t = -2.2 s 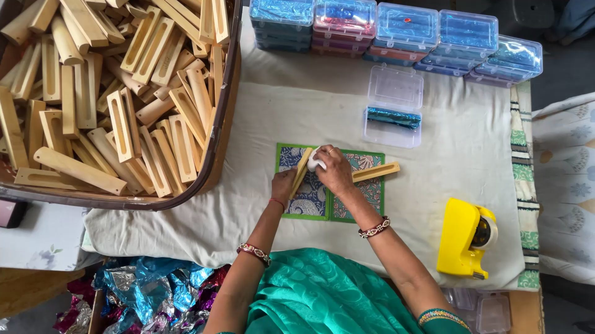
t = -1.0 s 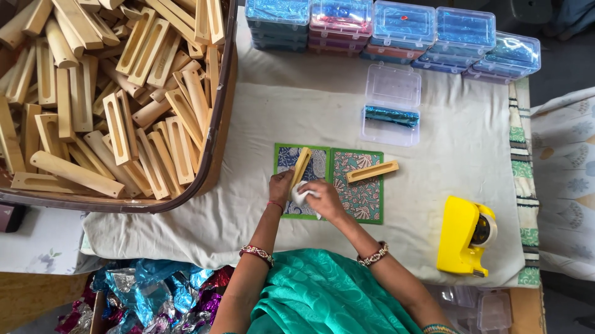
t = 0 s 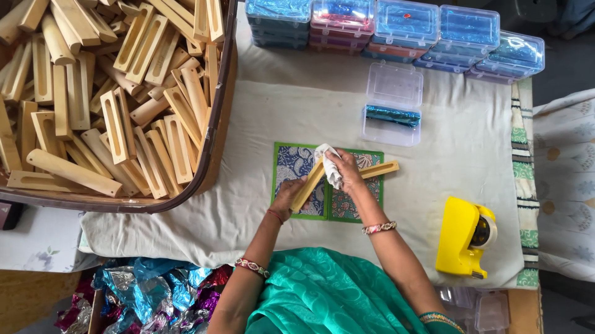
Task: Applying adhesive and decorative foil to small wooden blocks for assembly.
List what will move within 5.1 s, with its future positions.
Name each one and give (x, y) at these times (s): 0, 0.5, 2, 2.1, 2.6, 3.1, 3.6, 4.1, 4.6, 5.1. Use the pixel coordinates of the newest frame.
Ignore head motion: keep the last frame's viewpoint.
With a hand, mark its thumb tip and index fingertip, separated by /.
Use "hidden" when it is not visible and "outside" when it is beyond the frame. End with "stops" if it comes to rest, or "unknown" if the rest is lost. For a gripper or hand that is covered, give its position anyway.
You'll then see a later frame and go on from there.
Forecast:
wooden block with groove and end holes: (309, 184) (307, 173) (302, 179) (302, 179) (308, 175) (314, 170) (313, 168) (315, 171) (311, 172) (311, 178)
white cloth: (328, 163) (319, 186) (311, 164) (312, 166) (308, 197) (308, 181) (308, 183) (310, 181) (330, 159) (328, 160)
left hand: (305, 177)/(311, 188) (301, 166)/(310, 178) (293, 182)/(303, 190) (294, 182)/(303, 191) (299, 183)/(304, 184) (309, 195)/(307, 182) (309, 194)/(297, 175) (309, 194)/(295, 172) (305, 190)/(292, 167) (303, 195)/(298, 172)
right hand: (326, 153)/(323, 150) (318, 187)/(316, 172) (314, 170)/(310, 163) (314, 174)/(309, 165) (313, 206)/(307, 196) (315, 193)/(305, 182) (315, 199)/(304, 186) (316, 194)/(305, 183) (334, 163)/(329, 148) (331, 171)/(324, 157)

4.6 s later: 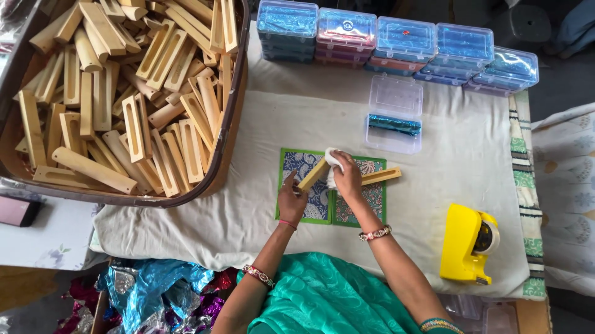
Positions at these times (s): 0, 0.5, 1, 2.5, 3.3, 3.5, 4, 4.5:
wooden block with groove and end holes: (314, 174) (314, 180) (316, 174) (314, 167) (296, 167) (291, 173) (311, 181) (312, 180)
white cloth: (333, 161) (331, 162) (311, 179) (324, 168) (306, 163) (302, 171) (305, 179) (330, 180)
left hand: (308, 192)/(295, 169) (306, 197)/(301, 173) (300, 194)/(297, 188) (321, 177)/(321, 158) (300, 172)/(297, 167) (289, 181)/(282, 177) (297, 189)/(298, 184) (295, 184)/(301, 183)
right hand: (336, 166)/(332, 151) (333, 173)/(327, 159) (317, 191)/(309, 179) (331, 180)/(323, 168) (308, 174)/(305, 156) (304, 177)/(299, 162) (309, 191)/(302, 178) (334, 183)/(329, 177)

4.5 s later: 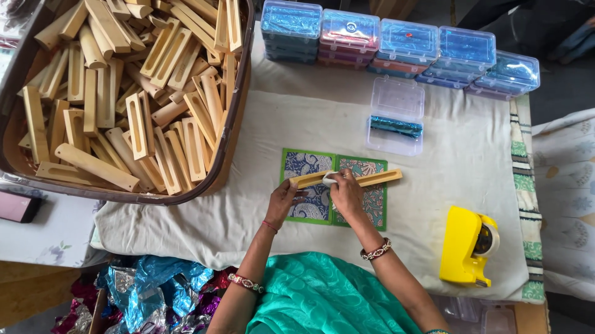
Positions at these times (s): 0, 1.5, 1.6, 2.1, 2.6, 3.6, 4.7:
white cloth: (330, 179) (318, 193) (326, 191) (321, 198) (305, 183) (308, 195) (330, 171)
left hand: (295, 183)/(301, 182) (303, 189)/(306, 189) (303, 190)/(306, 189) (295, 186)/(301, 183) (302, 199)/(298, 187) stops
right hand: (334, 182)/(329, 176) (320, 190)/(313, 187) (328, 187)/(319, 184) (326, 200)/(316, 192) (308, 197)/(297, 185) (313, 208)/(303, 195) (332, 185)/(324, 168)

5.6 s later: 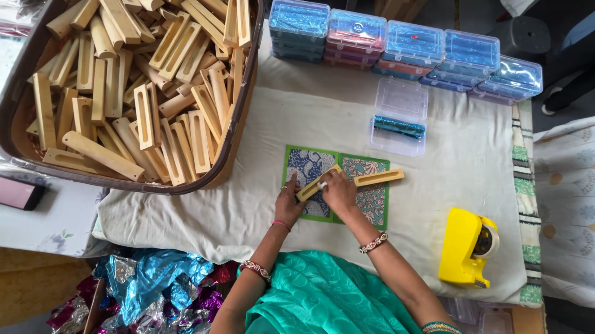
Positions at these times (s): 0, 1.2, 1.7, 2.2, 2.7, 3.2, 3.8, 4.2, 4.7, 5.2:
white cloth: (324, 184) (307, 192) (312, 195) (328, 177) (303, 195) (328, 171) (335, 171) (322, 177) (303, 189) (323, 171)
left hand: (306, 203)/(295, 171) (301, 201)/(294, 173) (303, 199)/(294, 173) (305, 204)/(295, 173) (304, 199)/(294, 173) (305, 204)/(293, 173) (306, 198)/(296, 175) (305, 199)/(300, 187) (297, 195)/(295, 184) (301, 199)/(296, 182)
right hand: (324, 190)/(320, 186) (311, 205)/(300, 196) (315, 206)/(305, 195) (330, 185)/(321, 182) (307, 205)/(299, 197) (329, 185)/(321, 170) (333, 182)/(332, 164) (324, 190)/(316, 172) (306, 206)/(294, 192) (323, 184)/(316, 169)

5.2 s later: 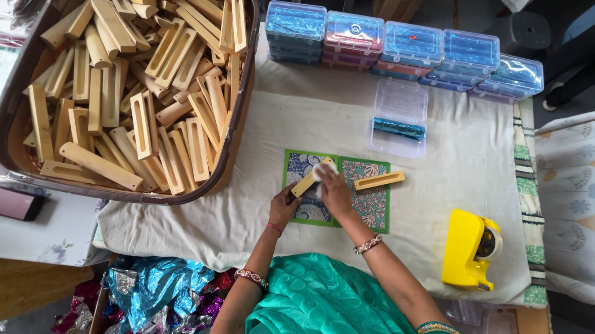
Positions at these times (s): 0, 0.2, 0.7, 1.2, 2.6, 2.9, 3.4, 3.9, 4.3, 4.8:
wooden block with groove and end holes: (311, 178) (310, 179) (309, 178) (313, 175) (322, 182) (362, 214) (390, 230) (377, 207) (319, 179) (317, 179)
grooved wooden block: (379, 181) (379, 181) (379, 181) (379, 181) (379, 181) (379, 181) (377, 181) (325, 185) (317, 185) (315, 184)
white cloth: (324, 172) (331, 168) (325, 169) (305, 196) (415, 214) (418, 220) stops
left hand: (302, 200)/(296, 182) (302, 200)/(297, 182) (301, 197)/(295, 183) (292, 191)/(298, 187) (303, 199)/(303, 193) (346, 220)/(347, 207) (356, 191)/(355, 181) (294, 185)/(292, 169) (291, 183)/(292, 172) (291, 181)/(294, 170)
right hand: (323, 185)/(316, 169) (330, 181)/(324, 163) (325, 182)/(316, 168) (307, 210)/(297, 198) (408, 228)/(411, 208) (367, 229)/(373, 205) (384, 239)/(394, 226) (375, 218)/(385, 204) (326, 189)/(325, 172) (323, 187)/(320, 171)

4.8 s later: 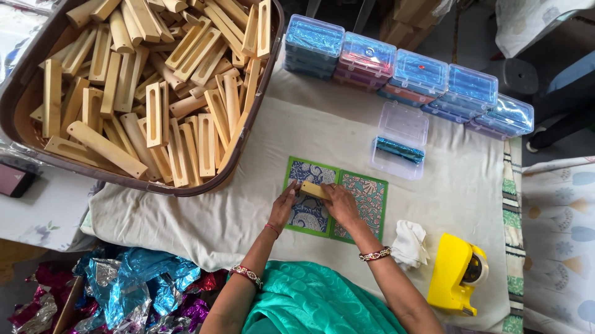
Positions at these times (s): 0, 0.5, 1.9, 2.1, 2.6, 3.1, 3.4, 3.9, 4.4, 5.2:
wooden block with groove and end holes: (318, 191) (319, 191) (328, 174) stops
grooved wooden block: (315, 197) (316, 196) (326, 180) stops
blue and silver foil piece: (110, 276) (110, 276) (110, 276) (110, 276) (110, 276) (110, 276) (116, 277) (111, 260) (112, 257) (175, 255)
left hand: (293, 190)/(295, 180) (294, 189)/(297, 180) (293, 189)/(296, 180) (292, 190)/(296, 181) (297, 212)/(299, 198) (188, 248)/(187, 241) (119, 297)/(118, 292) (108, 271)/(101, 273) (137, 253)/(123, 252) (208, 264)/(206, 257)
right hand: (322, 201)/(322, 185) (321, 201)/(321, 183) (328, 186)/(334, 162) (355, 194)/(374, 180) (371, 220)/(380, 211) (374, 206)/(381, 200) (379, 207)/(383, 198) (381, 206)/(387, 199) (343, 205)/(349, 191) (175, 248)/(157, 237)

